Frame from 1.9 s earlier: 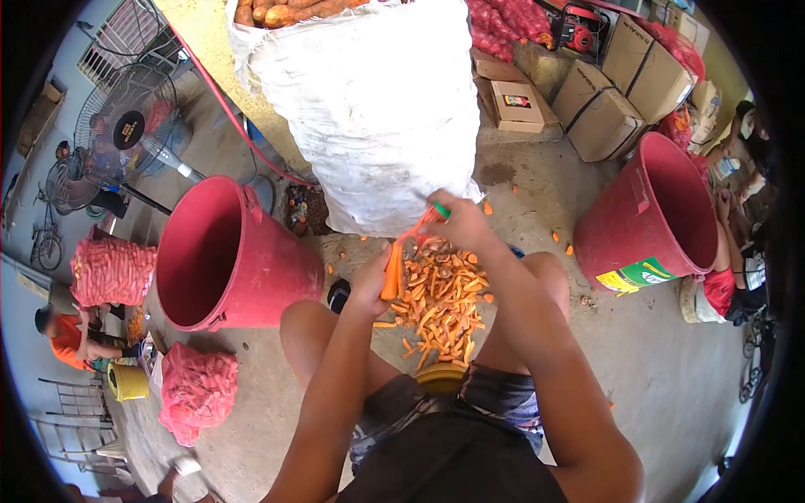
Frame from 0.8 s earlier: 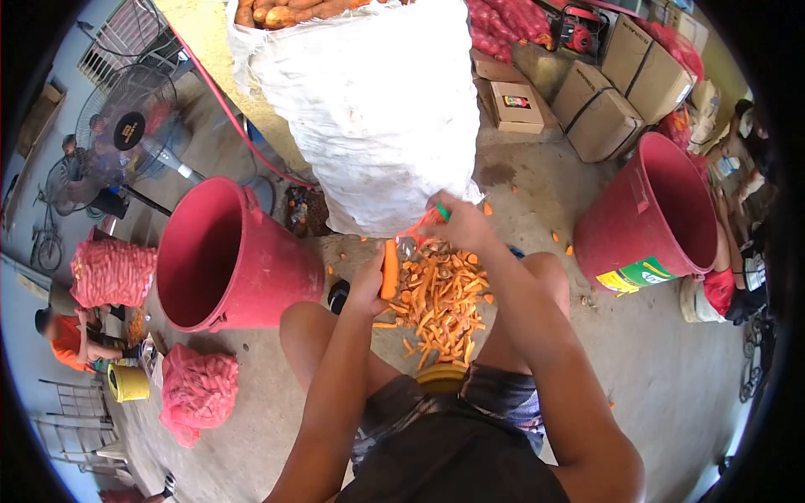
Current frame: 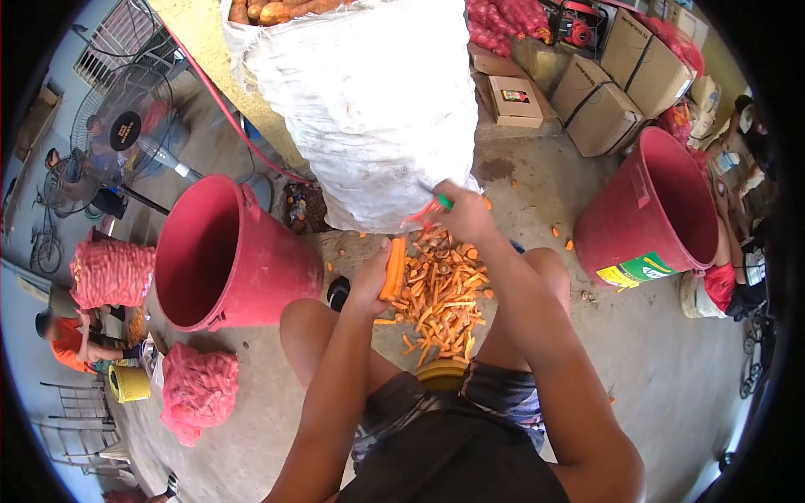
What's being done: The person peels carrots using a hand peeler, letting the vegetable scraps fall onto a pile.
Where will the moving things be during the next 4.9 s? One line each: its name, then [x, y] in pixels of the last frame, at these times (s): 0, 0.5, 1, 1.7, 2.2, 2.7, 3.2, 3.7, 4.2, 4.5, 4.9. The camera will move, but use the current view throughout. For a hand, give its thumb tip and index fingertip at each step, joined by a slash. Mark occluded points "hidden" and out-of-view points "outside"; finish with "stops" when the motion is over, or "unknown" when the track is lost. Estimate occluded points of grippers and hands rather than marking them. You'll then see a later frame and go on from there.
red hand peeler: [421, 215] [430, 208] [440, 264] [448, 246] [453, 233] [456, 214] [450, 220] [448, 227] [428, 240] [416, 254] [410, 252]
green-handled knife: [439, 197] [445, 189] [430, 245] [398, 253] [447, 208] [452, 190] [447, 195] [448, 201] [431, 214] [417, 233] [407, 234]
carrot: [394, 268] [393, 272] [385, 253] [377, 255] [217, 232] hidden hidden hidden hidden hidden hidden
long carrot: hidden hidden hidden hidden hidden hidden hidden [299, 71] [376, 232] [383, 241] [384, 235]
left hand: [384, 240]/[403, 248] [387, 242]/[409, 250] [393, 242]/[391, 244] [370, 242]/[375, 242] [206, 251]/[212, 223] outside outside/[313, 0] [308, 103]/[310, 97] [389, 246]/[389, 247] [397, 249]/[395, 254] [399, 246]/[397, 249]
right hand: [425, 221]/[438, 198] [435, 214]/[442, 194] [439, 256]/[434, 248] [412, 252]/[411, 240] [463, 223]/[460, 216] [467, 200]/[462, 196] [456, 203]/[451, 201] [455, 212]/[450, 207] [436, 225]/[431, 217] [426, 242]/[420, 230] [420, 244]/[419, 231]

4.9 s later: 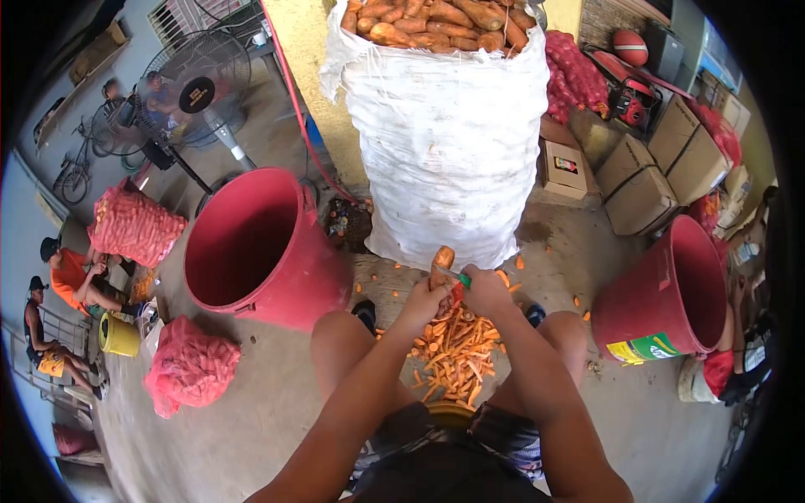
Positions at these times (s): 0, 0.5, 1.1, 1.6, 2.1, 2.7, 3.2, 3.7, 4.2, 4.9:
red hand peeler: [457, 293] hidden hidden hidden hidden hidden hidden [453, 298] [481, 293] [460, 281]
green-handled knife: [458, 277] [457, 280] [460, 277] [478, 268] [453, 278] [447, 283] [451, 278] [461, 277] [487, 270] [478, 267]
long carrot: [439, 273] [447, 278] [432, 276] [435, 273] [441, 276] [439, 275] [435, 284] [434, 277] [422, 266] [429, 283]
left hand: [451, 286]/[447, 288] [452, 296]/[449, 295] [438, 289]/[441, 287] [435, 284]/[446, 285] [426, 277]/[442, 284] [429, 284]/[441, 286] [426, 286]/[440, 291] [436, 279]/[431, 292] [424, 281]/[420, 267] [427, 264]/[434, 256]
right hand: [467, 288]/[468, 276] [469, 294]/[474, 278] [475, 295]/[481, 285] [485, 290]/[493, 285] [469, 289]/[471, 277] [463, 289]/[465, 279] [470, 286]/[473, 276] [464, 283]/[467, 284] [487, 293]/[481, 284] [456, 294]/[465, 273]

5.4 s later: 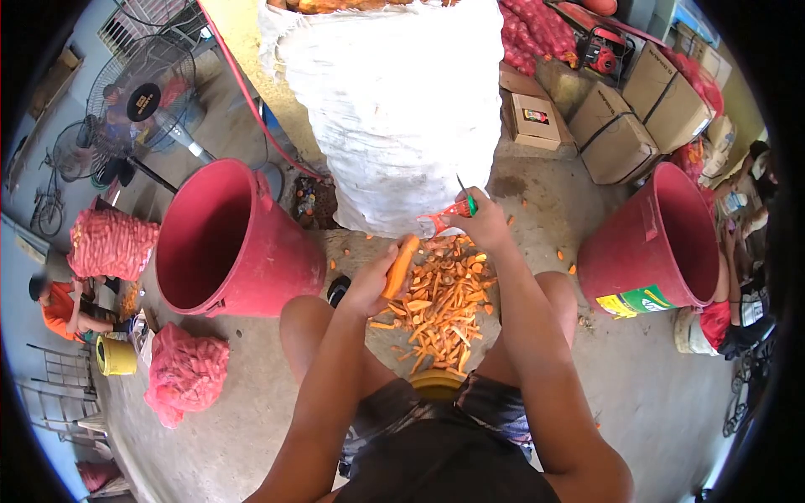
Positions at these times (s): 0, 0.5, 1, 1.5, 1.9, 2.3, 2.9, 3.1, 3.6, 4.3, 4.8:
red hand peeler: [443, 218] [433, 226] [419, 256] [411, 270] [414, 274] [420, 262] [424, 242] [429, 234] [445, 220] [439, 234] [445, 241]
green-handled knife: [467, 196] [460, 211] [434, 239] [426, 250] [429, 252] [435, 244] [446, 226] [450, 218] [465, 202] [459, 216] [457, 220]
long carrot: [400, 267] [392, 264] [393, 264] [394, 270] [397, 268] [397, 265] [393, 268] [399, 274] [401, 279] [404, 287] [399, 280]
left hand: [393, 245]/[414, 244] [384, 243]/[401, 239] [384, 238]/[400, 234] [393, 245]/[409, 250] [392, 243]/[412, 244] [393, 240]/[406, 234] [387, 245]/[402, 245] [395, 248]/[410, 250] [400, 252]/[417, 264] [406, 255]/[419, 274] [397, 247]/[413, 261]
right hand: [446, 222]/[463, 204] [440, 232]/[452, 209] [417, 262]/[427, 231] [416, 274]/[419, 241] [418, 273]/[425, 243] [419, 276]/[422, 247] [426, 250]/[438, 225] [429, 246]/[440, 218] [447, 226]/[463, 201] [445, 241]/[455, 217] [456, 240]/[460, 222]

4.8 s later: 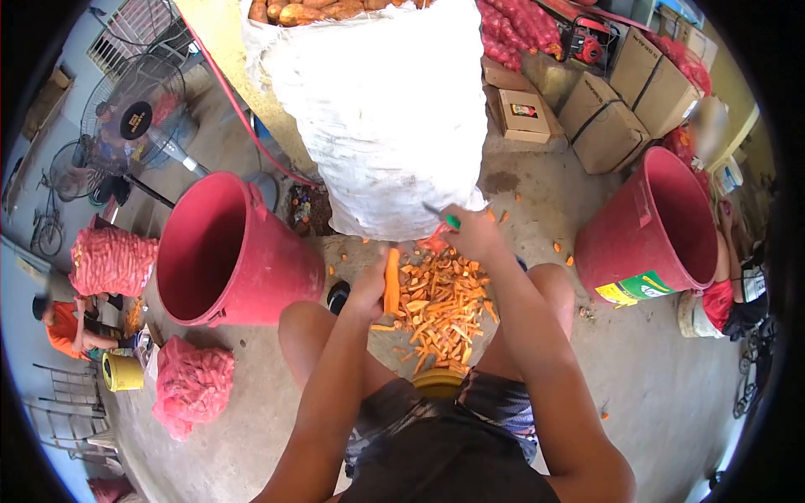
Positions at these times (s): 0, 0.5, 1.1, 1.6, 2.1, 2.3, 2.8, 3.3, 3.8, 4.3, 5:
red hand peeler: [435, 239] [405, 244] [461, 235] [469, 226] [458, 235] [438, 245] [409, 260] [426, 263] [412, 268] [413, 249] [429, 224]
green-handled knife: [445, 218] [405, 257] [464, 210] [472, 202] [461, 211] [444, 221] [413, 242] [436, 238] [412, 248] [433, 227] [443, 205]
long carrot: [392, 280] [389, 251] [185, 235] hidden hidden hidden hidden hidden hidden hidden hidden
short carrot: hidden hidden hidden [348, 0] [296, 79] [318, 154] [385, 241] [369, 245] [378, 252] [379, 257] [391, 269]
left hand: [388, 248]/[405, 260] [378, 240]/[387, 242] [220, 194]/[229, 167] [355, 14]/[352, 8] [277, 72]/[281, 73] [306, 141]/[311, 139] [403, 245]/[393, 241] [384, 239]/[381, 230] [406, 252]/[391, 248] [372, 237]/[380, 229] [386, 251]/[400, 250]
right hand: [445, 238]/[449, 220] [414, 259]/[410, 239] [476, 223]/[475, 218] [484, 214]/[481, 207] [469, 222]/[470, 215] [450, 233]/[448, 225] [421, 248]/[418, 238] [433, 259]/[430, 247] [421, 258]/[417, 245] [418, 258]/[425, 231] [428, 230]/[441, 208]

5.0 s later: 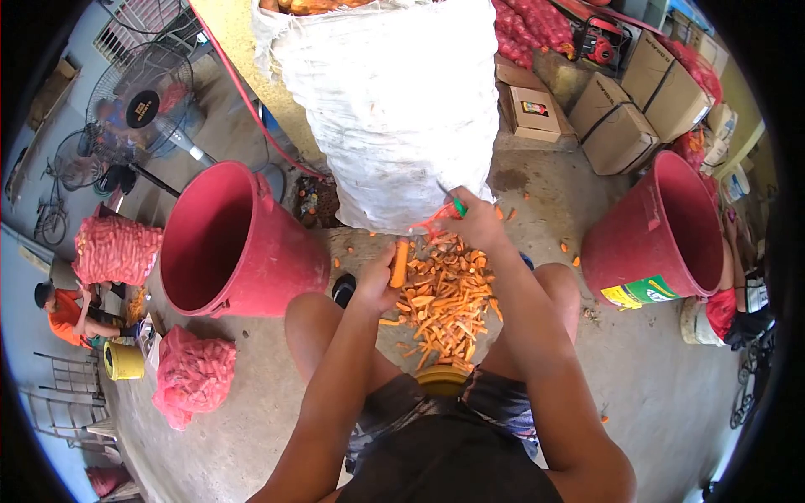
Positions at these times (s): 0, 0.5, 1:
red hand peeler: [439, 219] [428, 237] [426, 246]
green-handled knife: [454, 200] [446, 223] [439, 227]
right hand: [438, 226]/[452, 203] [432, 248]/[439, 219] [427, 256]/[431, 224]

